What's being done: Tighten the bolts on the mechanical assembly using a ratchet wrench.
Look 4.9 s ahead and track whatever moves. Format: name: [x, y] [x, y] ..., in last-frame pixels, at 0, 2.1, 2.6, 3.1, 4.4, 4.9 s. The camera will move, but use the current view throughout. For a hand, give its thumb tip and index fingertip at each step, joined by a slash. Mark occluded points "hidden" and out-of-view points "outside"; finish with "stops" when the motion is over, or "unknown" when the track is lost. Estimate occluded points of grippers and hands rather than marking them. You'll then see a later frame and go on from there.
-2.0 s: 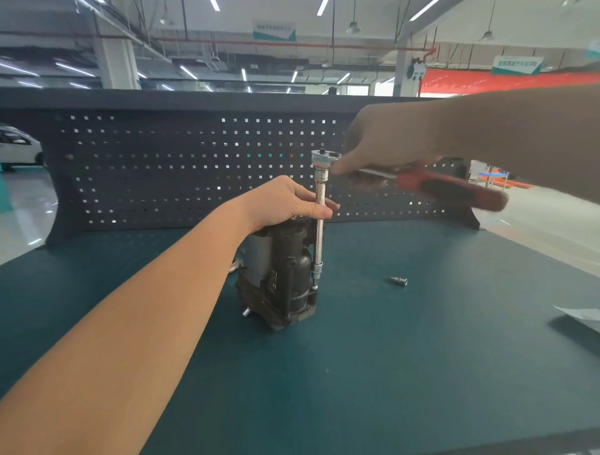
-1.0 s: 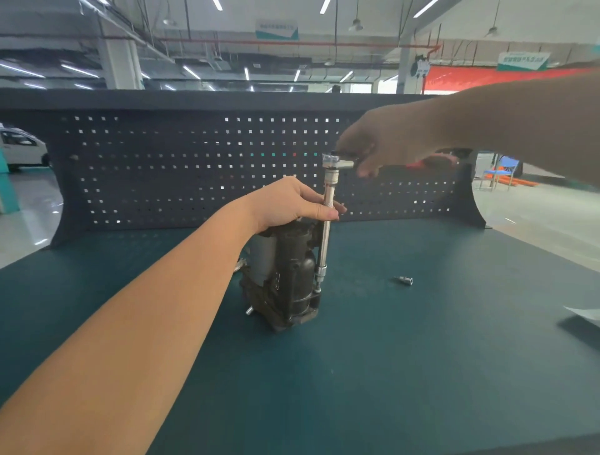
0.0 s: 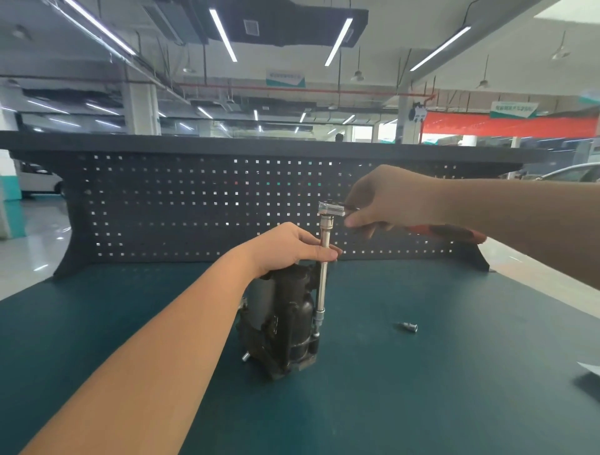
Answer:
red-handled ratchet wrench with extension bar: [331, 211] hidden hidden [427, 233] [333, 361] [333, 361]
black and grey mechanical assembly: [279, 318] [279, 318] [279, 318] [282, 316] [281, 311] [289, 339]
left hand: [339, 256]/[341, 255] [345, 260]/[341, 257] [343, 256]/[336, 259] [333, 275]/[330, 267] [340, 272]/[320, 285] [345, 292]/[326, 299]

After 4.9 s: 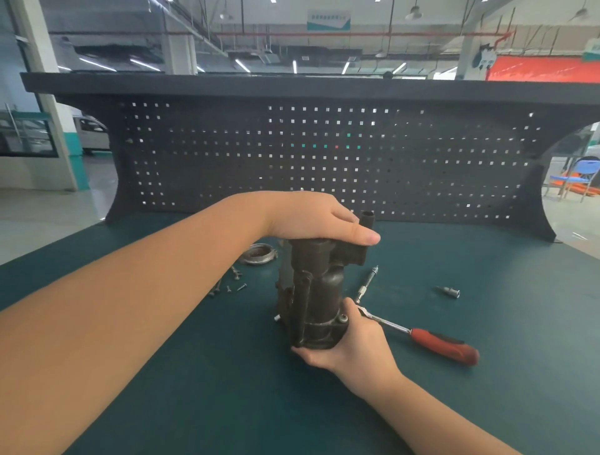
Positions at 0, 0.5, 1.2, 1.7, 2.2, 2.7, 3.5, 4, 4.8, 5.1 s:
red-handled ratchet wrench with extension bar: [366, 313] [366, 313] [366, 313] [366, 313] [366, 313] [366, 313] [469, 208] [423, 158] [413, 176] [404, 179]
black and grey mechanical assembly: [316, 289] [292, 283] [321, 274] [312, 275] [308, 270] stops
left hand: [384, 240]/[360, 251] [340, 172]/[357, 155] [321, 306]/[313, 274] [307, 300]/[297, 273] [335, 373]/[336, 285] [319, 346]/[340, 305] [336, 316]/[347, 291] [346, 328]/[348, 292] [337, 318]/[319, 258] [339, 320]/[319, 257]
right hand: [293, 353]/[323, 318] [372, 199]/[321, 199] [330, 215]/[322, 214] [317, 212]/[312, 210] [315, 213]/[310, 204] [362, 221]/[348, 228] [454, 189]/[478, 184] [424, 129]/[425, 128] [424, 149]/[426, 137] [416, 154]/[420, 144]

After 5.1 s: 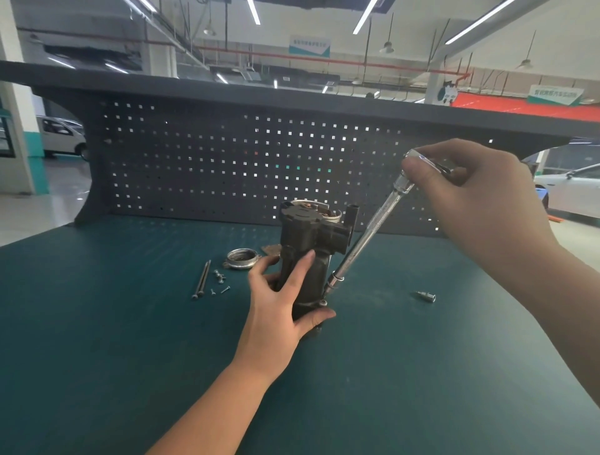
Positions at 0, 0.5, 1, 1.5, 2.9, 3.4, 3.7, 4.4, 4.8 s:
red-handled ratchet wrench with extension bar: [414, 162] [418, 162] [421, 162] [427, 161] [370, 145] [350, 148] [369, 141] [403, 253] [373, 248]
black and grey mechanical assembly: [307, 260] [307, 260] [307, 260] [308, 260] [316, 250] [316, 252] [313, 249] [322, 248] [322, 248]
left hand: [333, 314]/[316, 251] [333, 311]/[316, 250] [334, 313]/[317, 252] [334, 315]/[317, 254] [339, 257]/[328, 258] [343, 261]/[336, 262] [338, 250]/[332, 255] [327, 257]/[328, 187] [339, 194]/[335, 174]
right hand: [412, 153]/[412, 147] [414, 153]/[415, 145] [420, 149]/[417, 144] [426, 149]/[420, 149] [343, 135]/[364, 141] [321, 147]/[361, 155] [351, 134]/[385, 152] [358, 243]/[351, 231] [330, 227]/[337, 247]

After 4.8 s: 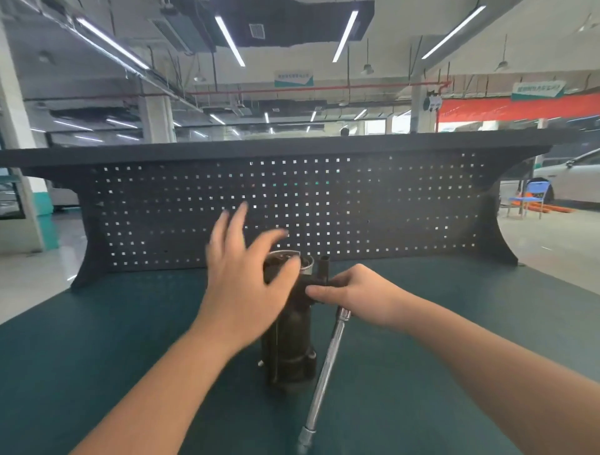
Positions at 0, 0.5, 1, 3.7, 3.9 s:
red-handled ratchet wrench with extension bar: [344, 312] [368, 273] [356, 234] [311, 214] [316, 203]
black and grey mechanical assembly: [289, 324] [284, 326] [277, 325] [286, 319] [286, 319]
left hand: [303, 260]/[300, 235] [325, 284]/[330, 272] [330, 281]/[344, 255] [320, 266]/[302, 280] [340, 266]/[335, 274]
right hand: [303, 287]/[317, 301] [338, 269]/[354, 272] [351, 219]/[362, 222] [300, 218]/[314, 230] [388, 194]/[379, 196]

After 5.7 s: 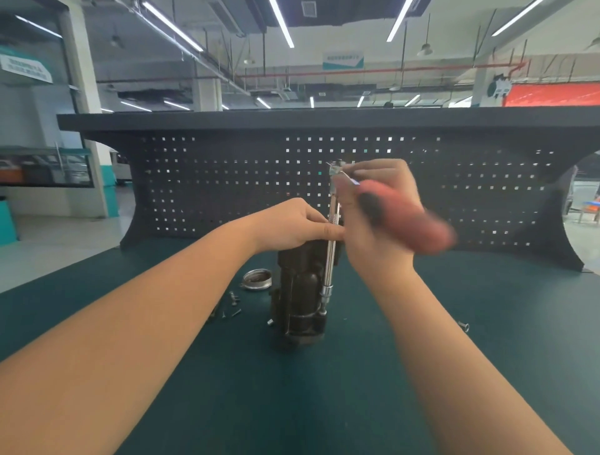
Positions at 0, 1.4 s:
right hand: [334, 174]/[344, 184] [405, 163]/[402, 167]

